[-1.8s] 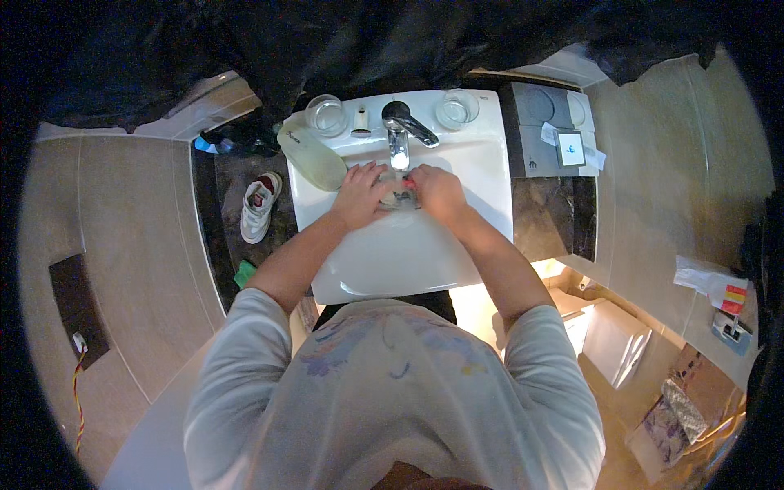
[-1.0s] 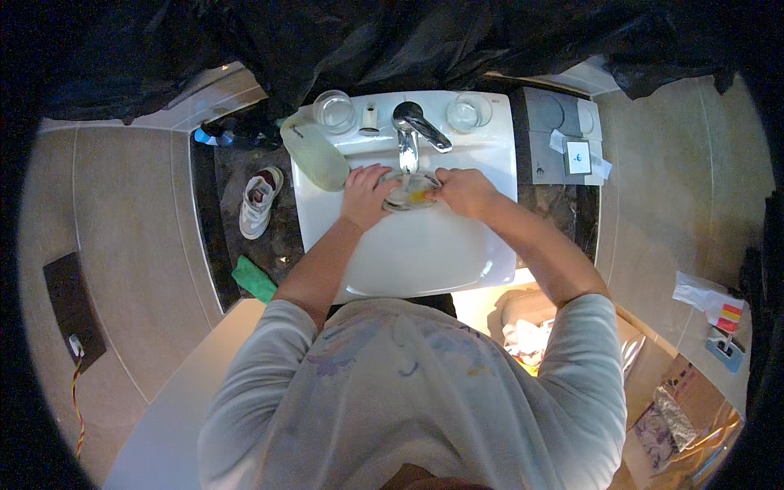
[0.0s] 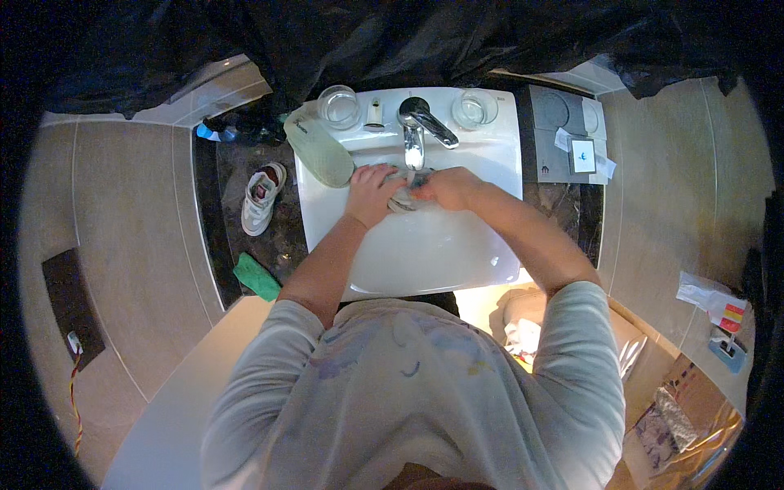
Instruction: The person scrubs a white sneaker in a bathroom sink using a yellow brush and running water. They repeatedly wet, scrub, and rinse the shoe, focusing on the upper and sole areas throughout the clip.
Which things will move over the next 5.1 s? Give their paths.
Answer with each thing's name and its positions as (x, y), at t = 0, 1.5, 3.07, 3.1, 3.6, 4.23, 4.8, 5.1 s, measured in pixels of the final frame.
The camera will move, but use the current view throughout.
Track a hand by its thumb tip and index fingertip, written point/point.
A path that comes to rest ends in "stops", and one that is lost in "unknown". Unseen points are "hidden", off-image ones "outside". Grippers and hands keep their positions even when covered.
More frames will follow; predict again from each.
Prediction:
yellow and red scrub brush: (419, 191) (434, 198) (431, 182) (436, 180) (431, 181) (446, 184) (413, 216) (426, 193)
left hand: (397, 203)/(400, 182) (406, 211)/(408, 184) (404, 211)/(404, 184) (404, 211)/(404, 185) (404, 207)/(404, 183) (405, 206)/(405, 183) (382, 208)/(391, 197) (393, 218)/(399, 209)
right hand: (428, 199)/(427, 197) (436, 208)/(429, 190) (442, 186)/(446, 185) (448, 185)/(452, 184) (439, 184)/(447, 181) (449, 185)/(456, 182) (415, 222)/(409, 211) (433, 202)/(428, 190)

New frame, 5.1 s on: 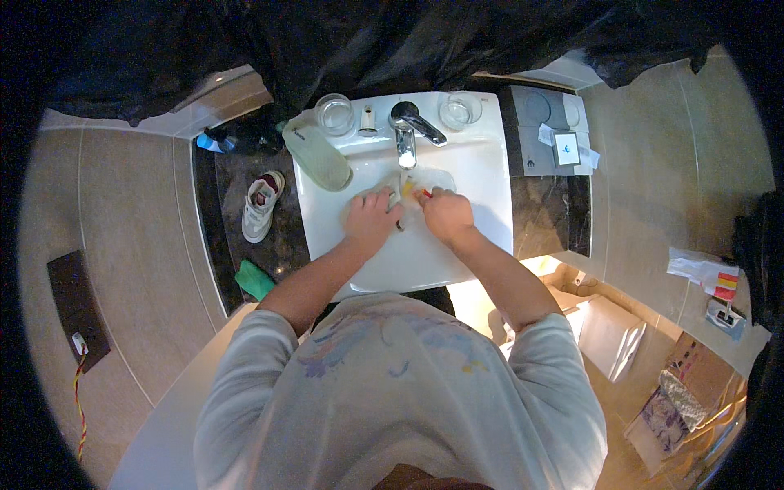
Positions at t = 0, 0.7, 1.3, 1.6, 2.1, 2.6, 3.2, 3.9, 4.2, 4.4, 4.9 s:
yellow and red scrub brush: (419, 192) (422, 196) (420, 195) (407, 210) (410, 201) (407, 192) (414, 201) (424, 187) (429, 178) (440, 192) (437, 207)
left hand: (389, 219)/(394, 210) (395, 215)/(392, 208) (391, 209)/(390, 202) (388, 207)/(389, 198) (384, 207)/(389, 195) (386, 211)/(393, 197) (387, 214)/(396, 202) (391, 214)/(396, 198) (390, 213)/(392, 196) (395, 211)/(392, 192) (400, 209)/(393, 189)
right hand: (426, 200)/(420, 190) (431, 214)/(428, 203) (425, 208)/(423, 193) (413, 221)/(409, 210) (412, 189)/(406, 203) (409, 203)/(416, 204) (419, 209)/(425, 206) (432, 195)/(427, 190) (441, 197)/(418, 175) (451, 217)/(435, 193) (455, 230)/(435, 208)

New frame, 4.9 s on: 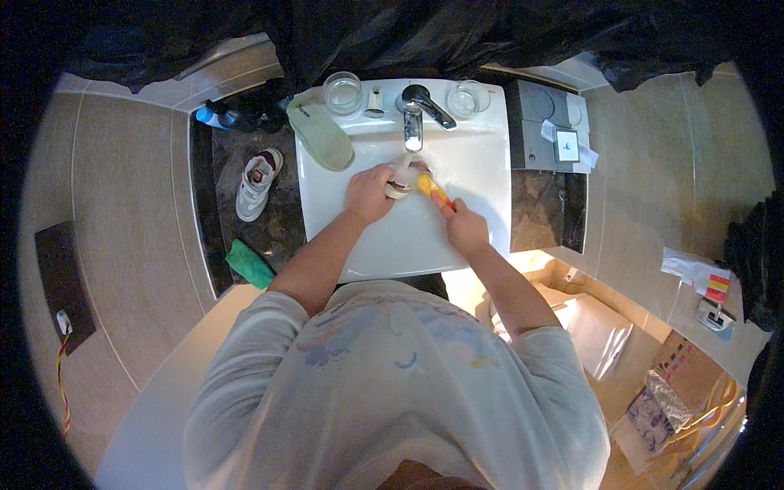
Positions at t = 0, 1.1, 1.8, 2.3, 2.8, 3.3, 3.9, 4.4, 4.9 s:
white sneaker: (401, 181) (401, 177) (404, 173) (418, 191) (412, 187) (410, 185) (409, 192) (409, 187) (404, 183)
yellow and red scrub brush: (436, 195) (433, 191) (434, 181) (434, 173) hidden hidden hidden (455, 171) (433, 172)
left hand: (399, 195)/(393, 174) (402, 184)/(393, 177) (397, 170)/(395, 160) (409, 166)/(400, 150) (405, 175)/(394, 150) (398, 160)/(389, 146) (407, 157)/(396, 154) (397, 163)/(390, 163) (402, 164)/(392, 167)
right hand: (452, 219)/(434, 196) (431, 211)/(436, 189) (418, 168)/(417, 157) (427, 192)/(434, 183) (415, 171)/(409, 162) (411, 159)/(406, 162) (421, 188)/(418, 174) (457, 179)/(462, 173) (420, 173)/(429, 164)

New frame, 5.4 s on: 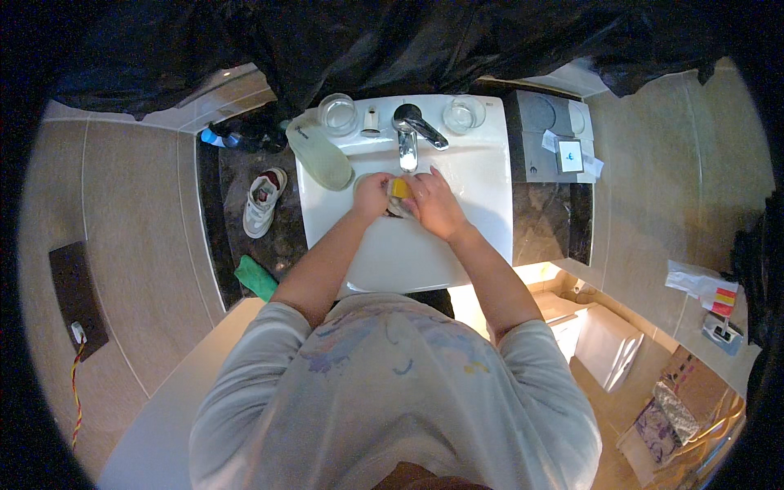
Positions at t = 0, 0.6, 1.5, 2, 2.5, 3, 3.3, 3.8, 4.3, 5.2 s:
white sneaker: (394, 202) (407, 195) (408, 198) (410, 195) (391, 206) (391, 203) (391, 204) (395, 203) (401, 197) (397, 207)
yellow and red scrub brush: (403, 191) (410, 215) (441, 218) (452, 184) (422, 180) (422, 207) (412, 225) stops
left hand: (394, 182)/(393, 181) (396, 173)/(400, 181) (393, 177)/(391, 178) (400, 185)/(393, 181) (384, 197)/(377, 198) (387, 193)/(374, 192) (387, 194)/(376, 192) (390, 194)/(379, 191) (392, 199)/(386, 193) (389, 248)/(355, 195)
right hand: (409, 200)/(402, 176) (411, 226)/(413, 206) (428, 216)/(421, 202) (431, 192)/(447, 162) (401, 194)/(420, 163) (418, 195)/(438, 177) (404, 168)/(399, 160) (443, 167)/(442, 132) (394, 222)/(392, 202) (412, 187)/(395, 195)

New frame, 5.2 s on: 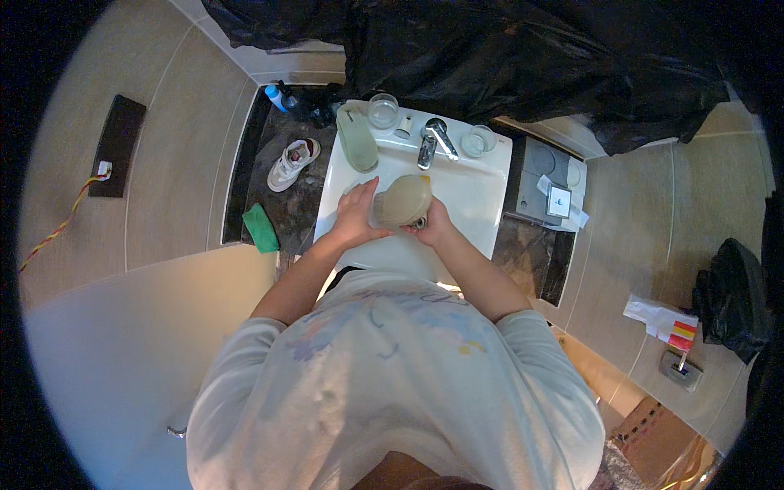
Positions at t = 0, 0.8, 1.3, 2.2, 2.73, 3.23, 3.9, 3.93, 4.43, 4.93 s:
white sneaker: (403, 201) (436, 212) (435, 220) (408, 183) (404, 198) (391, 195) (382, 200) (381, 202) (416, 206) (409, 191)
left hand: (386, 232)/(374, 177) (401, 190)/(420, 195) (408, 196)/(419, 203) (404, 189)/(420, 185) (393, 181)/(409, 178) (379, 179)/(398, 175) (372, 183)/(393, 180) (372, 182)/(393, 179) (405, 187)/(410, 181) (390, 175)/(402, 172)
right hand: (420, 188)/(404, 191) (445, 190)/(427, 197) (429, 192)/(419, 201) (454, 163)/(416, 170) (424, 176)/(408, 173) (433, 177)/(405, 182) (416, 185)/(401, 188) (416, 185)/(401, 187) (416, 192)/(400, 190) (431, 187)/(408, 183)

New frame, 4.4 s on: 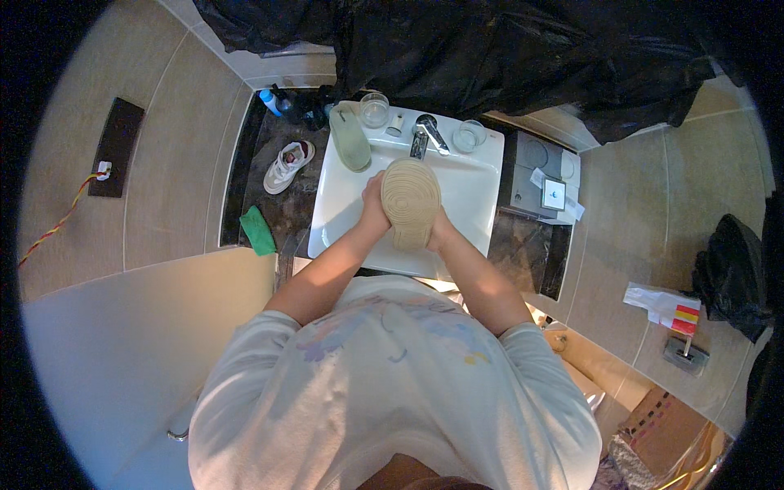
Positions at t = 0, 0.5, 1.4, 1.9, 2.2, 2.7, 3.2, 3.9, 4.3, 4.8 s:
white sneaker: (410, 202) (404, 189) (423, 190) (411, 188) (389, 198) (282, 193) (232, 153) (243, 140) stops
left hand: (398, 183)/(403, 177) (383, 172)/(395, 169) (432, 215)/(405, 182) (426, 211)/(397, 183) (394, 222)/(369, 182) (292, 213)/(285, 178) (243, 170)/(242, 158) (246, 154)/(253, 156) (263, 176)/(265, 181) (283, 202)/(276, 195)
right hand: (409, 187)/(393, 187) (424, 183)/(402, 179) (430, 180)/(416, 173) (423, 178)/(414, 173) (402, 186)/(404, 168) (306, 213)/(313, 179) (257, 169)/(259, 141) (264, 159)/(261, 136) (295, 162)/(298, 146) (291, 167)/(296, 156)

